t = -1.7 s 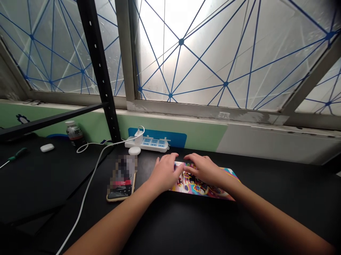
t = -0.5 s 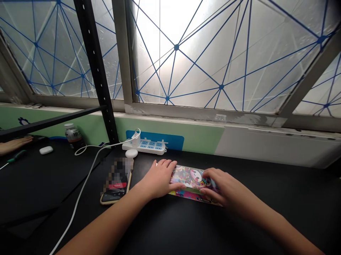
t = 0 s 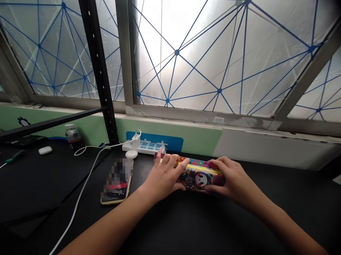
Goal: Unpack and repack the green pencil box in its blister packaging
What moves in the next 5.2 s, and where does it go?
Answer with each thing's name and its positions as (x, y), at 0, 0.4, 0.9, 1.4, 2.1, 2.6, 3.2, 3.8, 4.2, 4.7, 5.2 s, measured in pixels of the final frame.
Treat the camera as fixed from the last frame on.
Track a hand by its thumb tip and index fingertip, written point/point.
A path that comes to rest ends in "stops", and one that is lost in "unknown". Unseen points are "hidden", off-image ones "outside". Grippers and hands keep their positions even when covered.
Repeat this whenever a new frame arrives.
green pencil box with cartoon lids: (190, 177) (187, 184) hidden hidden (182, 179) (180, 175) (183, 173) (182, 172) (182, 173) (180, 172) (189, 220)
colorful printed backing card: (189, 167) (186, 178) (186, 181) (213, 185) (239, 194) (218, 203) (187, 218) (187, 212) stops
clear plastic blister tray: (190, 178) (186, 187) (148, 170) (156, 169) (185, 179) (183, 178) (183, 178) stops
left hand: (186, 189)/(188, 159) (191, 197)/(184, 180) (190, 198)/(180, 166) (190, 192)/(181, 164) (183, 184)/(178, 166) (177, 178)/(174, 162) (179, 175)/(178, 166) (178, 175)/(176, 164) (178, 174)/(173, 162) (167, 171)/(169, 158) (164, 240)/(164, 205)
right hand: (206, 184)/(208, 163) (207, 197)/(199, 184) (198, 211)/(187, 181) (196, 212)/(187, 178) (206, 200)/(190, 178) unknown

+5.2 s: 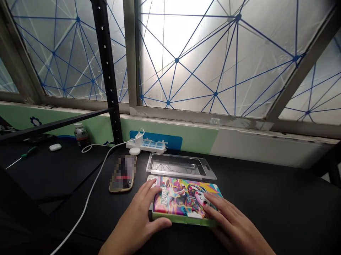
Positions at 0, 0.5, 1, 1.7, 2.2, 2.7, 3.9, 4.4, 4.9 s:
green pencil box with cartoon lids: (185, 203) (197, 211) (193, 200) (187, 200) (187, 196) (190, 201) (181, 164) (179, 166) (174, 167)
colorful printed backing card: (185, 190) (185, 190) (185, 190) (185, 190) (185, 190) (185, 190) (185, 190) (193, 196) (215, 207)
left hand: (165, 219)/(165, 191) (162, 222)/(157, 176) (164, 209)/(159, 186) (163, 214)/(157, 178) (164, 203)/(160, 177) (161, 207)/(157, 180) (168, 165)/(161, 153) (183, 163)/(176, 154) (178, 166)/(175, 158)
right hand: (213, 225)/(203, 205) (223, 191)/(217, 193) (226, 221)/(219, 196) (192, 191)/(191, 188) (187, 184)/(188, 179) (228, 244)/(220, 198) (199, 171)/(197, 160) (186, 228)/(177, 192) (212, 193)/(213, 190)

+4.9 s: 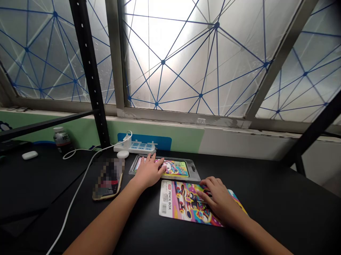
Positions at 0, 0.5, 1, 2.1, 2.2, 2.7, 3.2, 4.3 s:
green pencil box with cartoon lids: (163, 168) (162, 170) (161, 171) (170, 177) (169, 177) (164, 176) hidden (173, 172)
colorful printed backing card: (200, 204) (214, 185) (213, 176) (213, 181) (212, 181) (205, 182) (173, 176) (170, 182)
clear plastic blister tray: (165, 169) (165, 169) (164, 167) (170, 169) (170, 169) (156, 170) hidden (167, 170)
left hand: (167, 167)/(164, 159) (168, 167)/(164, 162) (171, 171)/(171, 163) (178, 166)/(180, 161) (171, 159)/(173, 157) (154, 148)/(159, 151) (163, 161)/(163, 156) (170, 179)/(165, 157)
right hand: (198, 190)/(200, 188) (204, 172)/(212, 176) (194, 167)/(196, 168) (189, 168)/(192, 172) (192, 169)/(193, 172) (199, 177)/(195, 168) (166, 171)/(167, 164) (182, 176)/(182, 171)

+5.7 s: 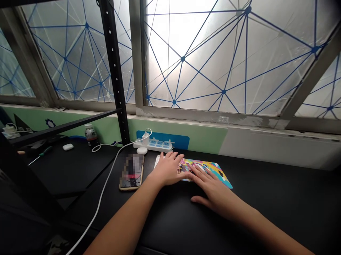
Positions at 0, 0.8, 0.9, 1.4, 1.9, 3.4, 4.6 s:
green pencil box with cartoon lids: hidden (177, 168) (175, 168) (186, 170) (188, 166) (195, 168) (201, 198)
colorful printed backing card: (193, 173) (224, 178) (220, 173) (213, 187) (205, 204) (156, 176) (156, 176)
clear plastic blister tray: hidden (175, 168) (173, 168) (190, 170) (191, 167) (188, 167) (188, 167)
left hand: (193, 174)/(184, 157) (192, 168)/(187, 154) (188, 167)/(182, 154) (185, 170)/(181, 158) (184, 162)/(183, 163) (177, 170)/(181, 162) (175, 207)/(164, 174)
right hand: (192, 199)/(184, 173) (198, 195)/(191, 172) (184, 188)/(179, 170) unknown

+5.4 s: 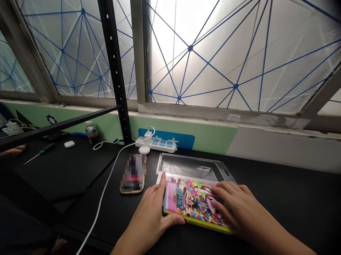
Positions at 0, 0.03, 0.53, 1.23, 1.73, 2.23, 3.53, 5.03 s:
green pencil box with cartoon lids: (197, 203) (196, 203) (193, 199) (202, 209) (202, 202) (197, 163) (183, 168) (183, 173)
colorful printed backing card: (160, 180) (160, 180) (160, 180) (160, 180) (160, 180) (160, 180) (234, 212) (256, 191)
clear plastic blister tray: (194, 169) (194, 169) (194, 169) (194, 169) (194, 169) (194, 169) (186, 169) (185, 174)
left hand: (181, 217)/(166, 174) (180, 218)/(165, 174) (177, 210)/(164, 173) (166, 197)/(164, 177) (174, 210)/(164, 174) (182, 166)/(172, 151) (195, 169)/(187, 158) (193, 175)/(192, 164)
right hand: (211, 201)/(208, 193) (207, 200)/(205, 192) (201, 190)/(201, 184) (249, 233)/(240, 203) (246, 227)/(240, 199) (224, 176)/(219, 163) (226, 200)/(223, 191) (244, 172)/(248, 178)

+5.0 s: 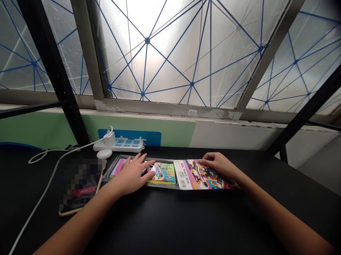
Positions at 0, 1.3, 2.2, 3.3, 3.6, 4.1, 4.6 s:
green pencil box with cartoon lids: (145, 172) hidden (165, 176) hidden hidden hidden (152, 171)
colorful printed backing card: (208, 175) (171, 178) (167, 192) (169, 173) (161, 170) (186, 172) (200, 175)
clear plastic blister tray: (146, 172) (127, 171) (166, 177) hidden hidden (134, 168) (150, 171)
left hand: (154, 172)/(155, 161) (151, 162)/(151, 159) (159, 191)/(160, 168) (156, 189)/(153, 171) (160, 190)/(153, 157) (162, 187)/(155, 158) (156, 176)/(152, 160)
right hand: (198, 160)/(202, 165) (155, 171)/(154, 163) (179, 190)/(172, 174) (171, 186)/(162, 177) (162, 195)/(157, 172) (201, 188)/(190, 173) (176, 186)/(165, 172)

